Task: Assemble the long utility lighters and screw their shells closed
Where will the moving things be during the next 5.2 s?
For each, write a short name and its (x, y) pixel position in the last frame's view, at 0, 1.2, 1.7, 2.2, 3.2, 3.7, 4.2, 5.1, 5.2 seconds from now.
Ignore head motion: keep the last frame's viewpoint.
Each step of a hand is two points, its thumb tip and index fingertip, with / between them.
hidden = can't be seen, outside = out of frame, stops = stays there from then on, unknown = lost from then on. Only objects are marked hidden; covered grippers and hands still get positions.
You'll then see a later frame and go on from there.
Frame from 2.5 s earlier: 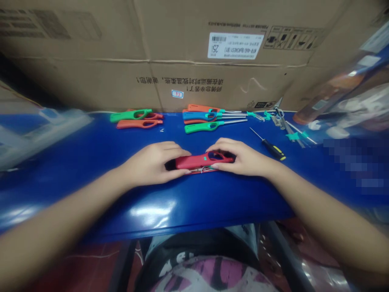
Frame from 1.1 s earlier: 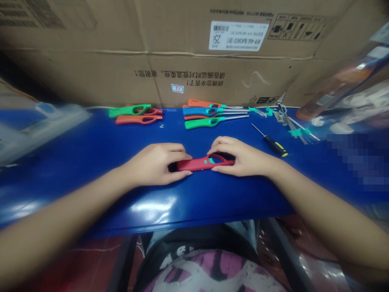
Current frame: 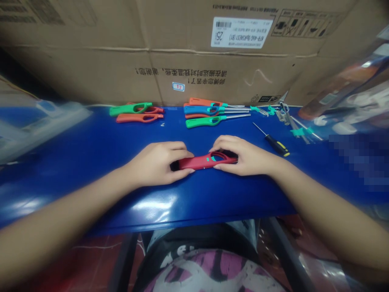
red utility lighter: (205, 162) (205, 161) (206, 160) (208, 153) (208, 151) (206, 167) (208, 158) (198, 145) (199, 145)
left hand: (190, 170)/(193, 161) (192, 166)/(191, 162) (194, 168)/(191, 164) (192, 165)/(195, 158) (192, 143)/(196, 150) (201, 176)/(206, 169) (195, 169)/(200, 161) (186, 152)/(189, 144) (187, 153)/(190, 146)
right hand: (217, 168)/(210, 157) (215, 166)/(206, 160) (215, 164)/(210, 162) (221, 158)/(218, 155) (217, 161)/(207, 146) (213, 171)/(208, 170) (222, 160)/(220, 162) (235, 143)/(235, 142) (232, 144)/(231, 144)

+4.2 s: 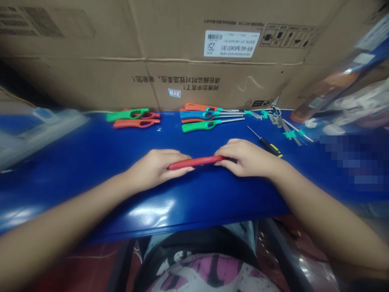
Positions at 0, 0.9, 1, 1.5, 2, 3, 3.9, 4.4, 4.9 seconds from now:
red utility lighter: (204, 161) (194, 149) (195, 149) (198, 158) (198, 163) (202, 156) (203, 157) (203, 163) (206, 156)
left hand: (190, 173)/(195, 165) (182, 156)/(185, 148) (183, 158)/(186, 150) (193, 167)/(183, 177) (189, 171)/(188, 171) (192, 165)/(188, 160) (189, 163)/(194, 157) (194, 169)/(199, 161) (193, 163)/(184, 167)
right hand: (217, 164)/(215, 165) (230, 147)/(229, 146) (227, 148)/(226, 147) (216, 159)/(211, 157) (215, 161)/(210, 161) (216, 154)/(217, 153) (210, 160)/(211, 158) (207, 166)/(211, 165) (212, 153)/(210, 150)

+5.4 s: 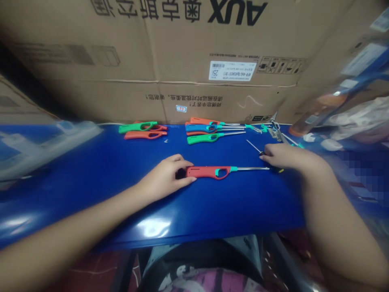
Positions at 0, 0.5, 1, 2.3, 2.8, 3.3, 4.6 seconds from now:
black and yellow screwdriver: (269, 157) (204, 155) (188, 147) (196, 145) (209, 143) (221, 148) (225, 143)
tiny silver screw: hidden hidden (165, 142) (165, 142) (181, 154) (187, 151) (194, 175)
left hand: (196, 178)/(195, 166) (196, 185)/(196, 170) (198, 189)/(198, 172) (183, 160)/(176, 145) (185, 154)/(185, 150) (188, 155)/(187, 153) (200, 179)/(200, 179)
right hand: (259, 155)/(267, 158) (200, 154)/(202, 157) (182, 147)/(185, 151) (189, 143)/(190, 149) (204, 144)/(205, 146) (215, 146)/(216, 151) (223, 138)/(226, 141)

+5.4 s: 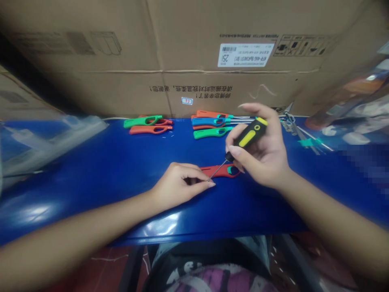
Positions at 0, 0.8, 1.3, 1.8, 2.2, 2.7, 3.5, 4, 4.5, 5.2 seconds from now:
black and yellow screwdriver: (244, 140) (237, 144) (234, 150) (233, 150) (231, 150) (221, 144) (218, 144) (220, 145) (217, 147) (216, 146)
tiny silver screw: (210, 179) (204, 174) (203, 176) (204, 175) (204, 176) (203, 175) hidden hidden hidden hidden
left hand: (214, 184)/(213, 185) (205, 183)/(212, 169) (207, 184)/(213, 170) (207, 184)/(213, 170) (207, 184)/(213, 170) (206, 185)/(212, 170) (208, 185)/(213, 171) stops
right hand: (230, 151)/(241, 116) (221, 157)/(236, 124) (220, 164)/(232, 134) (216, 164)/(228, 132) (217, 164)/(227, 132) (207, 156)/(209, 129) (214, 145)/(207, 128) (228, 140)/(205, 128) (219, 150)/(204, 131) (217, 150)/(203, 131)

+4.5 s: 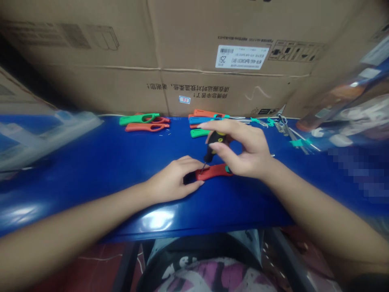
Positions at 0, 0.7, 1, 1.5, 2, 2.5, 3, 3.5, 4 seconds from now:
black and yellow screwdriver: (213, 144) (212, 144) (213, 143) (214, 147) (208, 148) (209, 144) (214, 151) (208, 152) (208, 149)
right hand: (215, 146)/(201, 128) (214, 147)/(200, 128) (218, 143)/(198, 120) (210, 149)/(199, 132) (215, 150)/(195, 134) (211, 148)/(197, 129) (206, 160)/(197, 144) (211, 155)/(194, 136) (213, 150)/(192, 135)

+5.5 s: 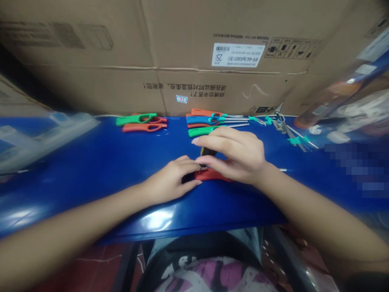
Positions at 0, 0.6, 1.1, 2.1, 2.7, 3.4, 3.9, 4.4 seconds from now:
red utility lighter: (214, 174) (213, 172) (215, 170) (229, 157) (207, 125) stops
black and yellow screwdriver: (207, 152) (205, 148) (220, 137) (293, 148) (292, 149) (285, 147) stops
left hand: (200, 182)/(205, 175) (201, 180)/(205, 173) (200, 176)/(205, 167) (214, 166)/(214, 158) (200, 130)/(197, 126) (197, 131)/(195, 122) (165, 128)/(161, 121) unknown
right hand: (198, 161)/(193, 146) (209, 150)/(188, 140) (214, 135)/(197, 125) (280, 145)/(274, 138) (279, 145)/(270, 140) (236, 133)/(233, 123) (228, 140)/(218, 130) (225, 142)/(216, 131)

